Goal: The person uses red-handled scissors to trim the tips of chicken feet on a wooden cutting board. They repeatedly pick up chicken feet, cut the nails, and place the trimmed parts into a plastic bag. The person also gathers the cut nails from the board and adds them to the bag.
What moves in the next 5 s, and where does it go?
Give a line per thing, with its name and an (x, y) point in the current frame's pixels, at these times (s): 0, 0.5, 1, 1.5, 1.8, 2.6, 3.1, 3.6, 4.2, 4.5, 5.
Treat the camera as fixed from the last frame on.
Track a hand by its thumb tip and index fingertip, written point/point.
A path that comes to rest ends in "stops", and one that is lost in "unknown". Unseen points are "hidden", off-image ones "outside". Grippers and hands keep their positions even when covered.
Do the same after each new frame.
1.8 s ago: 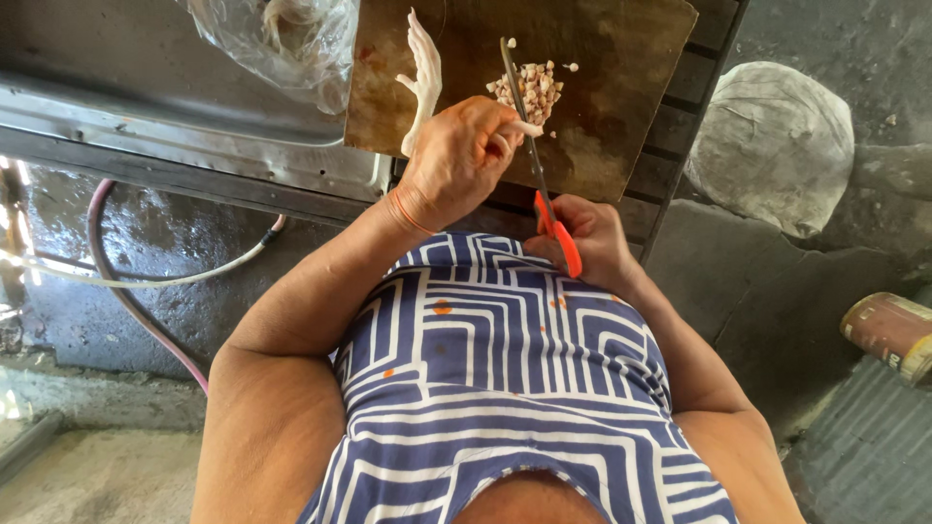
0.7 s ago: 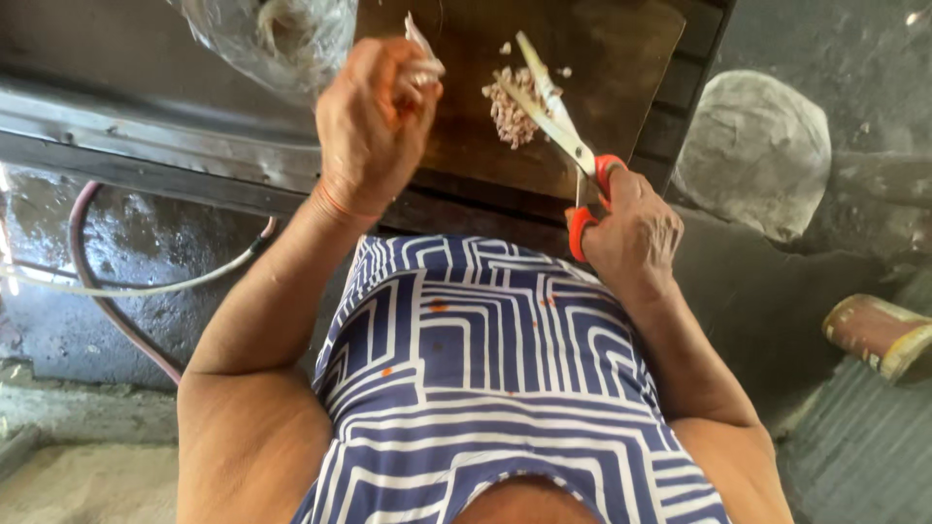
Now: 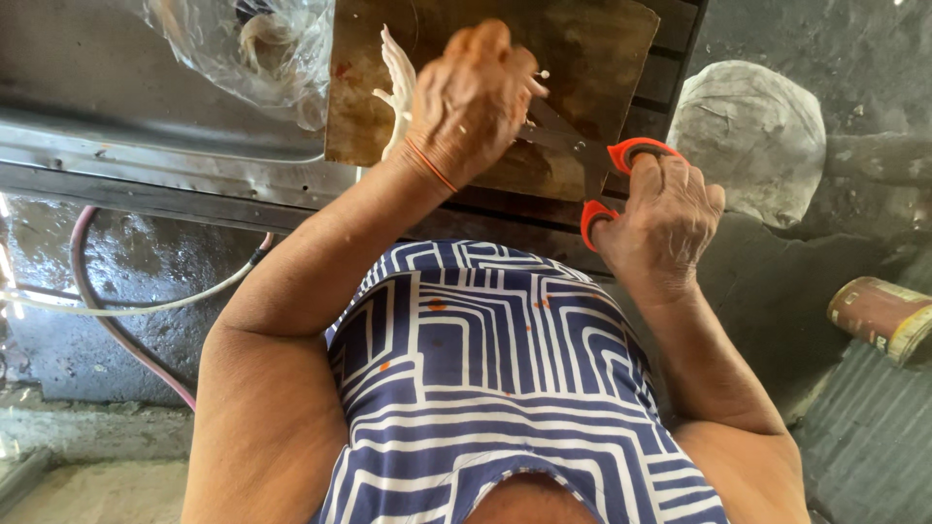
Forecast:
red-handled scissors: (585, 151) (586, 152) (580, 166) (543, 176) (537, 184) (559, 167) (552, 167) (552, 162) (553, 170) (554, 169) (549, 175)
pale raw chicken foot: (517, 90) (478, 71) (397, 101) (486, 112) (461, 81) (470, 126) (486, 140) (482, 115) (485, 106) (499, 115) (498, 114)
left hand: (522, 70)/(515, 66) (479, 72)/(483, 42) (399, 81)/(407, 48) (518, 128)/(505, 107) (499, 86)/(483, 79) (474, 94)/(476, 73) (495, 114)/(500, 89) (484, 95)/(501, 86) (489, 95)/(498, 122) (509, 120)/(513, 142) (508, 118)/(500, 143)
right hand: (628, 205)/(636, 170) (622, 208)/(638, 170) (615, 228)/(570, 224) (561, 241)/(533, 225) (559, 249)/(532, 237) (533, 238)/(580, 191) (521, 228)/(578, 177) (537, 225)/(578, 202) (533, 227)/(580, 212) (524, 235)/(575, 193) (533, 226)/(570, 200)

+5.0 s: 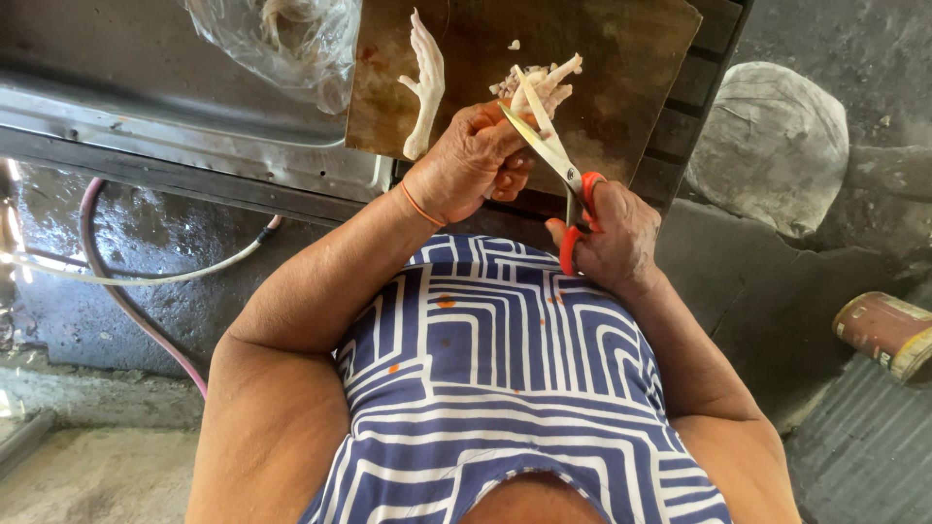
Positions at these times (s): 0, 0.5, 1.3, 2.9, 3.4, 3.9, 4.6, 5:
red-handled scissors: (569, 175) (558, 174) (585, 170) (629, 172) (621, 167) (638, 163) (633, 177) (621, 182)
pale raw chicken foot: (527, 111) (527, 119) (490, 94) outside hidden hidden hidden hidden
left hand: (535, 115)/(525, 140) (534, 129)/(531, 142) (485, 86)/(509, 93) (543, 80)/(542, 28) outside outside outside (544, 150)/(534, 49)
right hand: (548, 225)/(589, 201) (532, 240)/(579, 210) (585, 234)/(565, 222) (600, 222)/(590, 211) (586, 220)/(581, 207) (597, 218)/(595, 204) (590, 223)/(597, 205) (564, 213)/(597, 199)

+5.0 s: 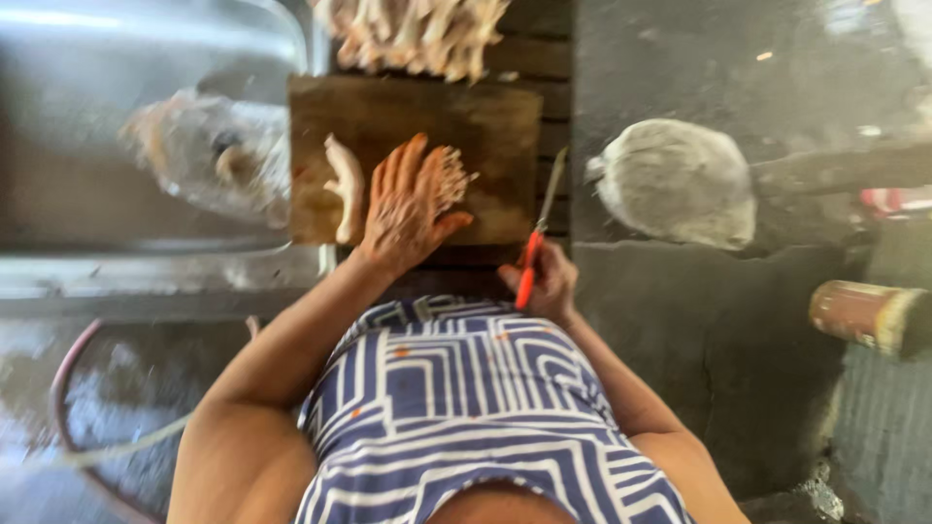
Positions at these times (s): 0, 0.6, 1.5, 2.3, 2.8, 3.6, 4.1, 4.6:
red-handled scissors: (540, 233) (510, 240) (511, 238) (515, 226) (549, 228) stops
left hand: (465, 220)/(436, 152) (464, 192)/(466, 167) (448, 169)/(447, 154) (326, 157)/(328, 147) (338, 155)/(329, 166) (365, 168)/(370, 160) (386, 165)/(388, 168) (387, 156)/(401, 162)
right hand: (503, 267)/(527, 250) (487, 271)/(515, 245) (486, 270)/(520, 242) (490, 250)/(526, 237) (511, 245)/(547, 232) (513, 245)/(553, 235) (516, 244)/(557, 235) (510, 248)/(550, 239)

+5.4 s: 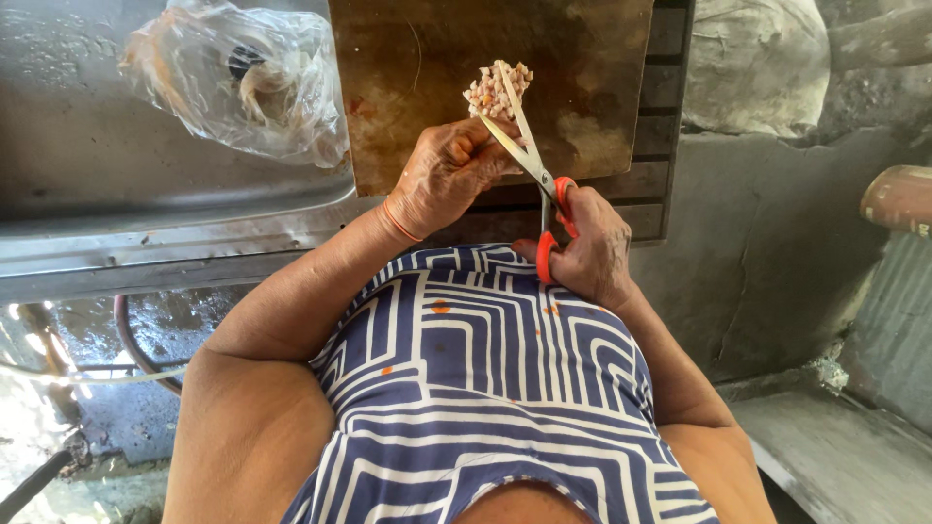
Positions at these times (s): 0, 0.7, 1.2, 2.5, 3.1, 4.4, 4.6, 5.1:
red-handled scissors: (540, 178) (538, 187) (539, 186) (550, 172) (554, 174) (527, 188) (527, 188) (561, 177)
pale raw chicken foot: (489, 140) (501, 145) (507, 149) (427, 102) (433, 111) (477, 140) (478, 142) (472, 115)
left hand: (513, 156)/(522, 145) (511, 146)/(501, 156) (518, 153)/(508, 165) (451, 58)/(449, 58) (446, 81)/(453, 61) (506, 150)/(516, 131) (502, 155)/(507, 139) (491, 130)/(490, 107)
right hand: (513, 247)/(559, 201) (534, 242)/(556, 232) (519, 253)/(556, 233) (522, 237)/(537, 220) (579, 211)/(535, 220) (517, 252)/(545, 235) (516, 248)/(535, 238) (533, 243)/(554, 226)

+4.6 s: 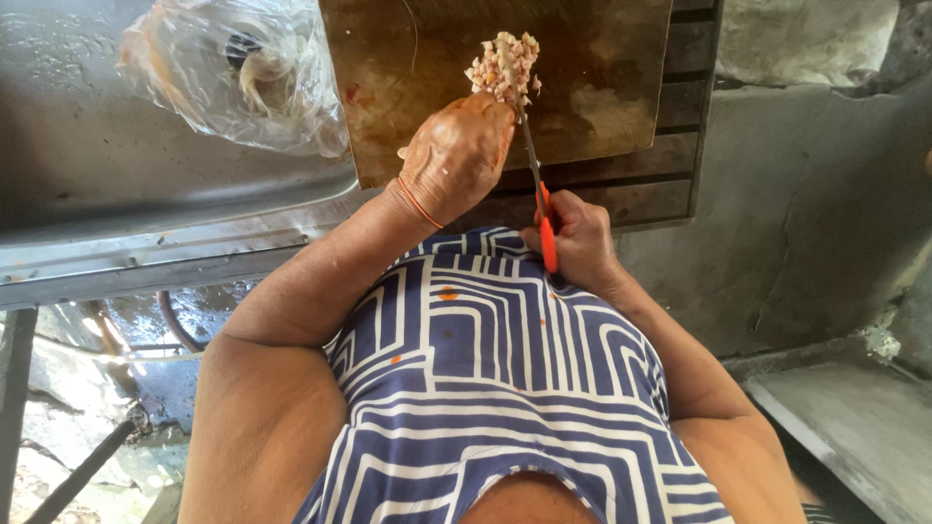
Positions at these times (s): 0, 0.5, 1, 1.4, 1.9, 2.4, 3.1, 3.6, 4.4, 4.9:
red-handled scissors: (534, 169) (569, 156) (550, 162) (546, 163) (557, 158) (548, 161) (572, 158) (596, 156) (609, 146) (588, 161)
pale raw chicken foot: (473, 125) (462, 99) (467, 132) (472, 130) (484, 106) (494, 124) (438, 112) (402, 104) (411, 73) (429, 72)
left hand: (504, 136)/(509, 119) (488, 112)/(486, 86) (498, 119)/(499, 100) (511, 130)/(505, 103) (512, 112)/(505, 76) (513, 143)/(527, 114) (488, 113)/(497, 105) (412, 95)/(417, 54) (408, 94)/(400, 62) (438, 86)/(409, 28)
right hand: (524, 232)/(543, 221) (539, 228)/(562, 209) (518, 229)/(570, 186) (515, 231)/(565, 194) (531, 219)/(567, 203) (515, 235)/(565, 195) (545, 227)/(550, 217) (625, 201)/(568, 207) (617, 203)/(577, 193) (557, 234)/(564, 205)

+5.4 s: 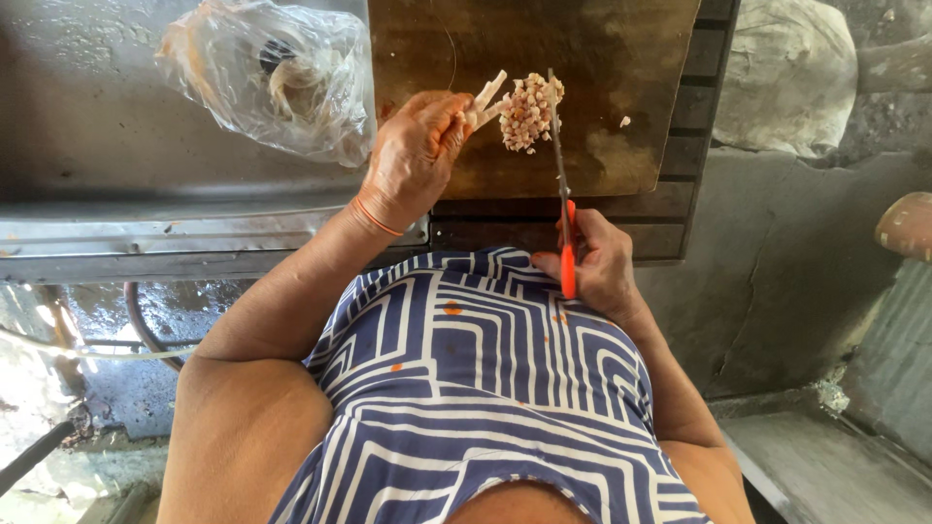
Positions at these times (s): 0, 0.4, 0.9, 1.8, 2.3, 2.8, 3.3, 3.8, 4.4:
red-handled scissors: (564, 192) (536, 187) (524, 179) (506, 192) (538, 187) (622, 183) (546, 190) (553, 194) (558, 187)
pale raw chicken foot: (475, 111) (476, 113) (493, 123) (497, 123) (463, 91) (381, 68) stops
left hand: (467, 121)/(465, 96) (465, 128)/(465, 110) (481, 153)/(486, 122) (483, 141)/(484, 126) (448, 109)/(446, 98) (495, 157)/(477, 89) (525, 155)/(500, 53) (510, 113)/(512, 102) (481, 149)/(432, 57)
right hand: (535, 262)/(560, 234) (517, 252)/(556, 211) (501, 252)/(545, 208) (511, 254)/(524, 239) (531, 254)/(539, 245) (586, 223)/(596, 231) (535, 240)/(541, 241) (540, 245)/(546, 245) (540, 241)/(542, 228)

